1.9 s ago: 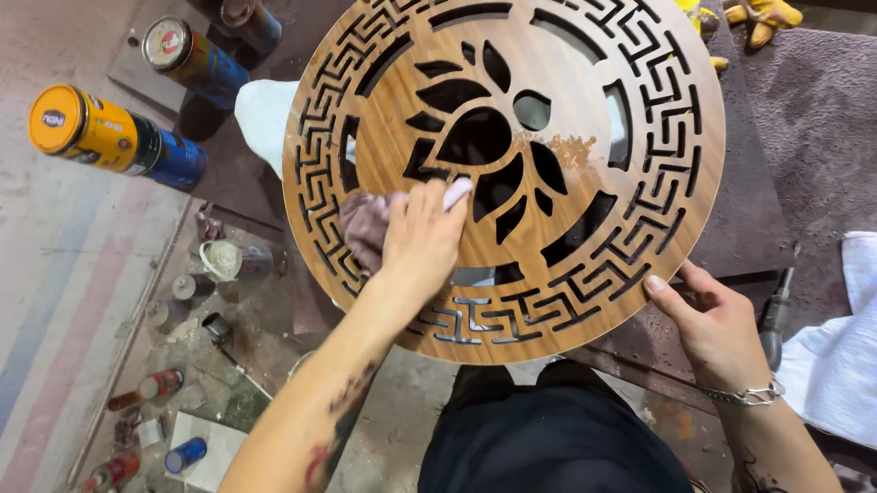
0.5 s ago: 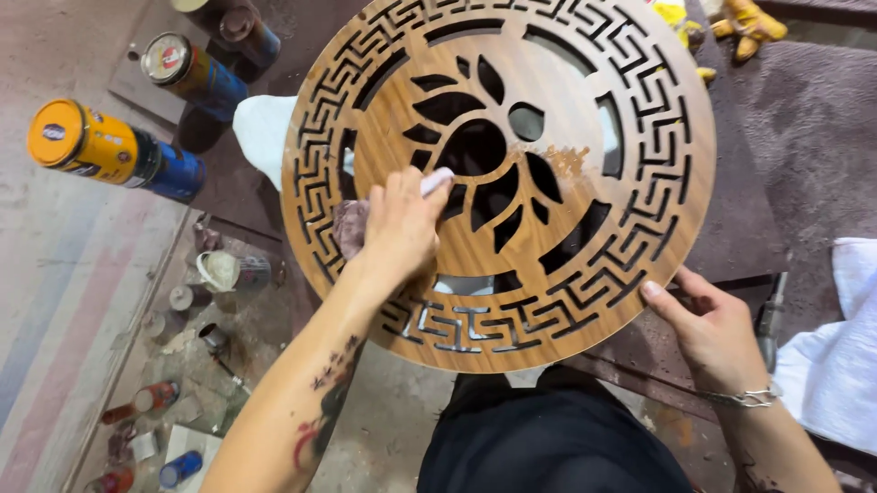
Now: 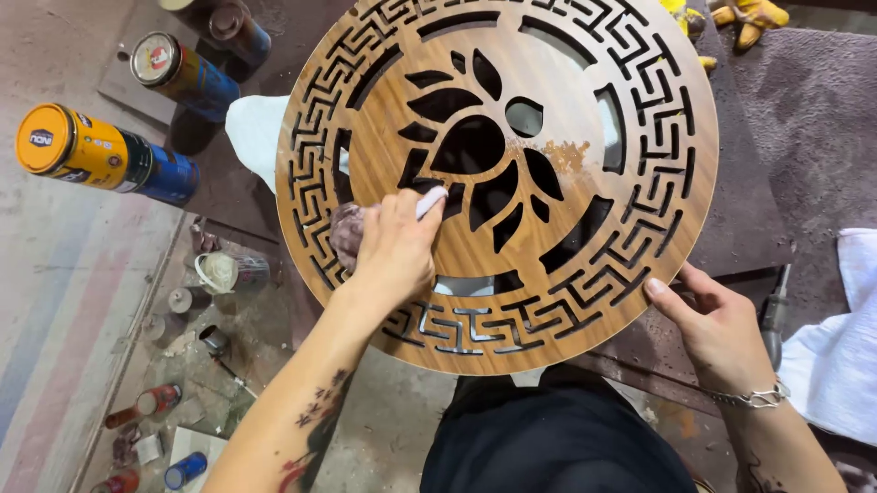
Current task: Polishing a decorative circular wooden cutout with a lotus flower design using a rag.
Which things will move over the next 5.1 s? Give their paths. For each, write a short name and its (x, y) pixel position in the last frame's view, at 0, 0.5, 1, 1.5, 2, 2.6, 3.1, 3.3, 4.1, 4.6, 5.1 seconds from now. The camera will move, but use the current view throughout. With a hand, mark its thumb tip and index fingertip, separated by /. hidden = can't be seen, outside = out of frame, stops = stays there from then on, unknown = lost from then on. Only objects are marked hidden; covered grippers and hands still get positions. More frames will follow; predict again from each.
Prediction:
stained pinkish-purple rag: (367, 230) (375, 218) (371, 228) (368, 221) (358, 209) (359, 212) (389, 213) (391, 217) (383, 230) (384, 240) (367, 214)
left hand: (427, 232)/(438, 195) (437, 210)/(446, 181) (418, 233)/(436, 202) (425, 218)/(440, 175) (412, 190)/(419, 168) (414, 196)/(423, 169) (460, 200)/(479, 169) (461, 223)/(476, 185) (454, 225)/(467, 181) (451, 251)/(462, 211) (406, 194)/(432, 165)

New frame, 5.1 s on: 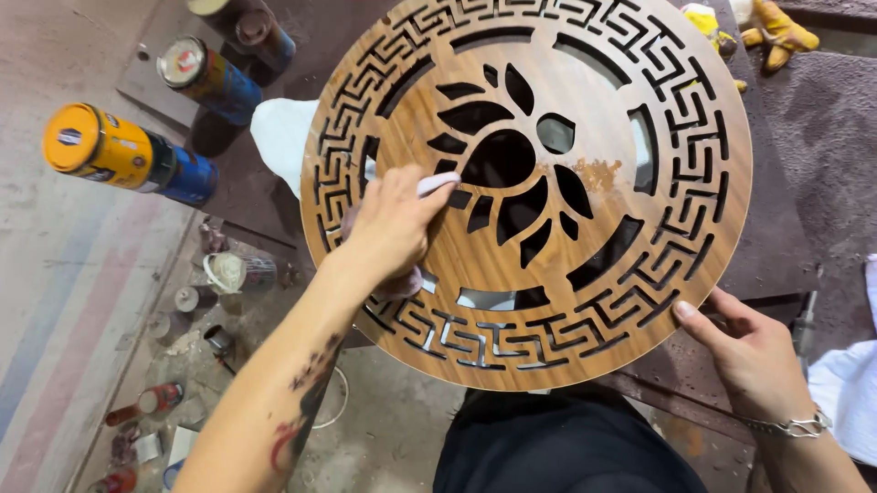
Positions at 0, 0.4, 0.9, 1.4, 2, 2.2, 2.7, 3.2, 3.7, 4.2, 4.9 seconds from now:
round wooden lotus cutout panel: (526, 171) (522, 175) (535, 171) (536, 170) (540, 171) (536, 172) (542, 169) (536, 173) (541, 172) stops
stained pinkish-purple rag: (384, 226) (385, 229) (385, 230) (395, 198) (415, 210) (421, 138) (419, 179) (409, 204) (400, 169) (399, 144) (397, 160)
left hand: (423, 208)/(450, 178) (431, 209)/(444, 185) (431, 236)/(455, 206) (422, 244)/(416, 216) (434, 209)/(441, 183) (436, 113)/(445, 88) (436, 167)/(438, 141) (429, 192)/(431, 166) (424, 154)/(417, 146) (423, 126)/(423, 116) (448, 143)/(468, 122)
right hand: (687, 316)/(696, 288) (686, 313)/(695, 286) (699, 311)/(705, 283) (699, 312)/(713, 287) (705, 310)/(714, 288) (703, 307)/(702, 281) (705, 305)/(710, 282) (703, 304)/(707, 276) (701, 306)/(698, 274) (700, 309)/(697, 275) (705, 318)/(706, 293)

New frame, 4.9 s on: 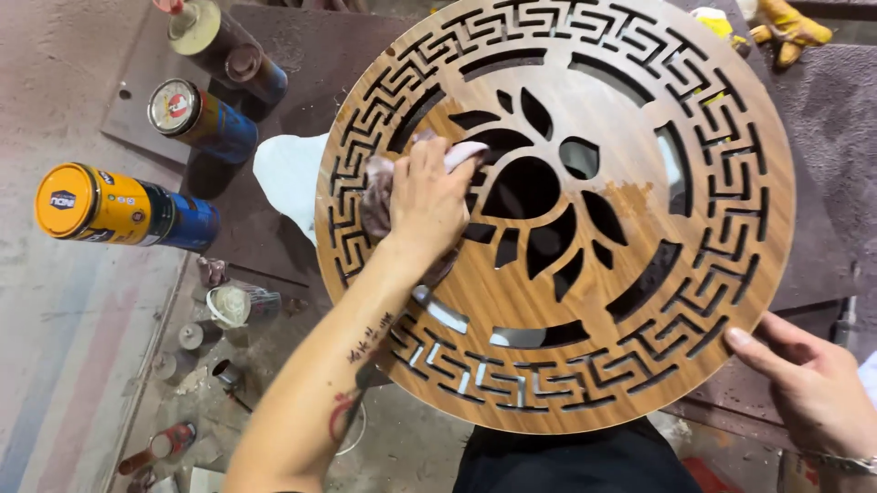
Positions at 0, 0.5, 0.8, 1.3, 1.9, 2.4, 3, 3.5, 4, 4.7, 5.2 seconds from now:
round wooden lotus cutout panel: (555, 199) (544, 198) (541, 199) (545, 199) (539, 196) (542, 199) (540, 197) (539, 196) (542, 202) (539, 207) (534, 205)
stained pinkish-purple rag: (404, 196) (400, 190) (391, 194) (401, 189) (398, 192) (397, 193) (407, 197) (471, 162) (540, 93) (465, 119) (451, 121)
left hand: (456, 175)/(475, 152) (447, 173)/(456, 164) (438, 183)/(446, 172) (449, 167)/(441, 163) (452, 159)/(444, 165) (442, 172)/(438, 166) (466, 172)/(454, 174) (470, 157)/(496, 109) (560, 76)/(581, 62) (478, 120)/(485, 98) (464, 114)/(470, 97)
right hand: (740, 342)/(736, 313) (724, 347)/(723, 316) (718, 345)/(717, 313) (722, 346)/(722, 312) (714, 341)/(710, 309) (718, 344)/(716, 310) (716, 340)/(716, 307) (719, 341)/(720, 309) (725, 341)/(723, 311) (726, 336)/(724, 307) (723, 333)/(720, 301)

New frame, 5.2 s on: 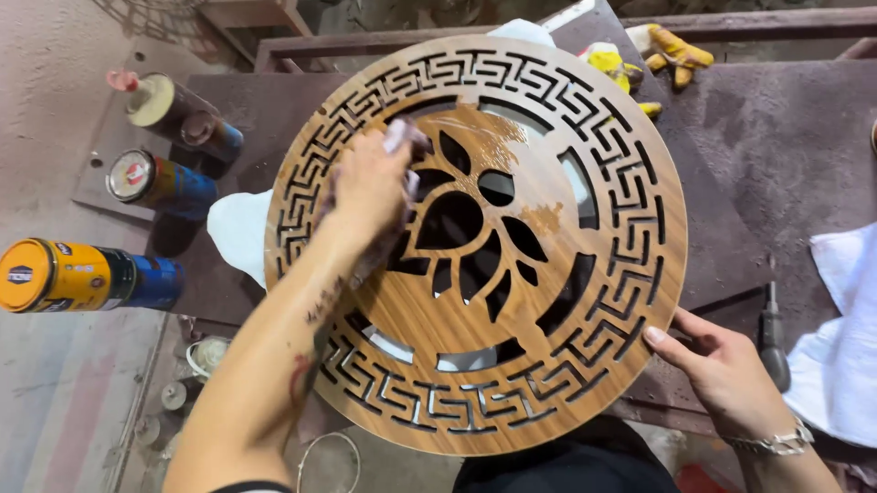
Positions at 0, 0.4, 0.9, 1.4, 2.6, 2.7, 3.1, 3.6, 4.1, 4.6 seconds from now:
round wooden lotus cutout panel: (474, 233) (479, 234) (480, 232) (481, 230) (487, 230) (493, 230) (481, 235) (508, 206) (544, 188) (522, 204)
stained pinkish-purple rag: (391, 162) (402, 166) (373, 191) (411, 202) (384, 217) (401, 216) (368, 274) (389, 342) (358, 299) (422, 381)
left hand: (400, 154)/(406, 137) (415, 183)/(425, 170) (378, 166)/(383, 139) (427, 202)/(438, 159) (451, 172)/(441, 179) (449, 176)/(434, 185) (371, 276)/(374, 246) (412, 356)/(412, 336) (367, 316)/(372, 302) (434, 399)/(430, 392)
right hand: (656, 340)/(654, 308) (658, 343)/(655, 310) (661, 342)/(659, 312) (663, 342)/(660, 312) (665, 345)/(662, 313) (670, 348)/(671, 317) (664, 340)/(658, 310) (696, 309)/(683, 280) (696, 370)/(691, 373) (656, 392)/(657, 399)

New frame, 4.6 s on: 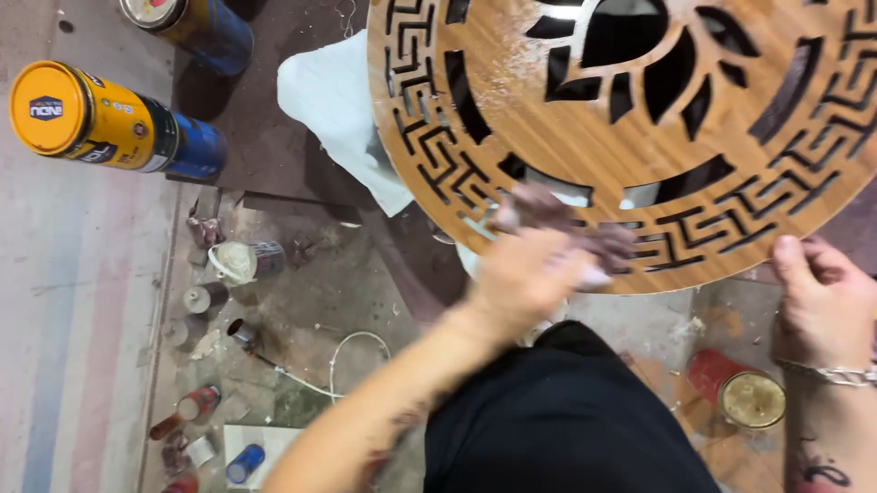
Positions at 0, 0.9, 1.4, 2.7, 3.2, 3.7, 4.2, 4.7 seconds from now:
round wooden lotus cutout panel: (644, 34) (637, 28) (651, 11) (631, 25) (653, 24) (666, 40) stops
stained pinkish-purple rag: (565, 236) (516, 198) (484, 190) (434, 171) (454, 166) (618, 179) (770, 285) (744, 331)
left hand: (580, 255)/(580, 245) (525, 201)/(523, 172) (495, 202)/(503, 183) (455, 198)/(437, 158) (408, 140)/(433, 117) (584, 193)/(608, 98) (767, 238)/(775, 219) (721, 250)/(736, 253)
right hand: (790, 246)/(786, 255) (749, 249)/(733, 247) (743, 248)/(734, 248) (788, 227)/(775, 228) (786, 230)/(772, 230) (671, 273)/(696, 205) (781, 331)/(812, 302) (824, 377)/(845, 386)

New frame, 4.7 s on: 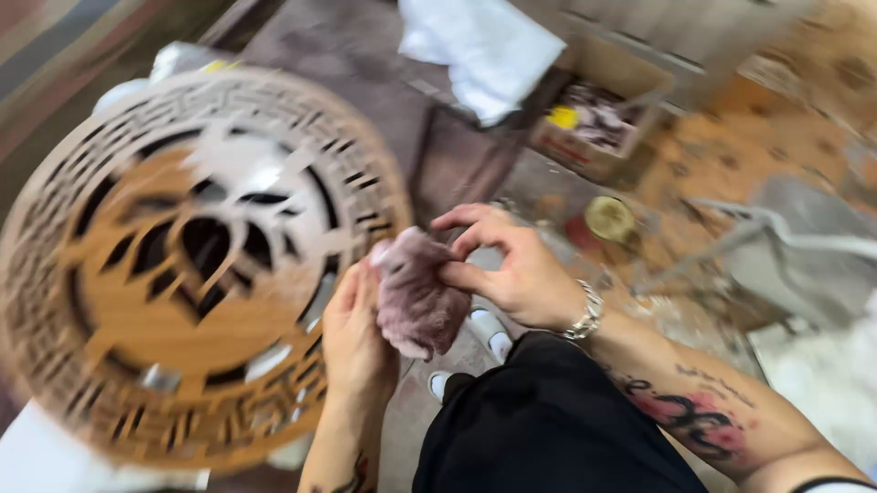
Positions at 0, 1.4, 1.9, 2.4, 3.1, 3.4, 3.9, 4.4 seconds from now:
round wooden lotus cutout panel: (208, 252) (303, 168) (225, 190) (232, 190) (233, 192) (230, 198) (223, 201) (229, 198)
stained pinkish-purple rag: (418, 292) (316, 352) (315, 317) (215, 397) (248, 358) (254, 341) (179, 369) (191, 355)
left hand: (366, 272)/(388, 255) (317, 354)/(282, 354) (320, 305)/(319, 300) (222, 376)/(220, 379) (266, 354)/(258, 348) (270, 337)/(268, 324) (190, 364)/(199, 354) (210, 355)/(205, 348)
right hand: (446, 278)/(461, 268) (403, 260)/(363, 271) (422, 257)/(404, 249) (425, 251)/(413, 236) (423, 256)/(400, 248) (418, 256)/(394, 250) (415, 242)/(395, 238) (420, 205)/(402, 199)

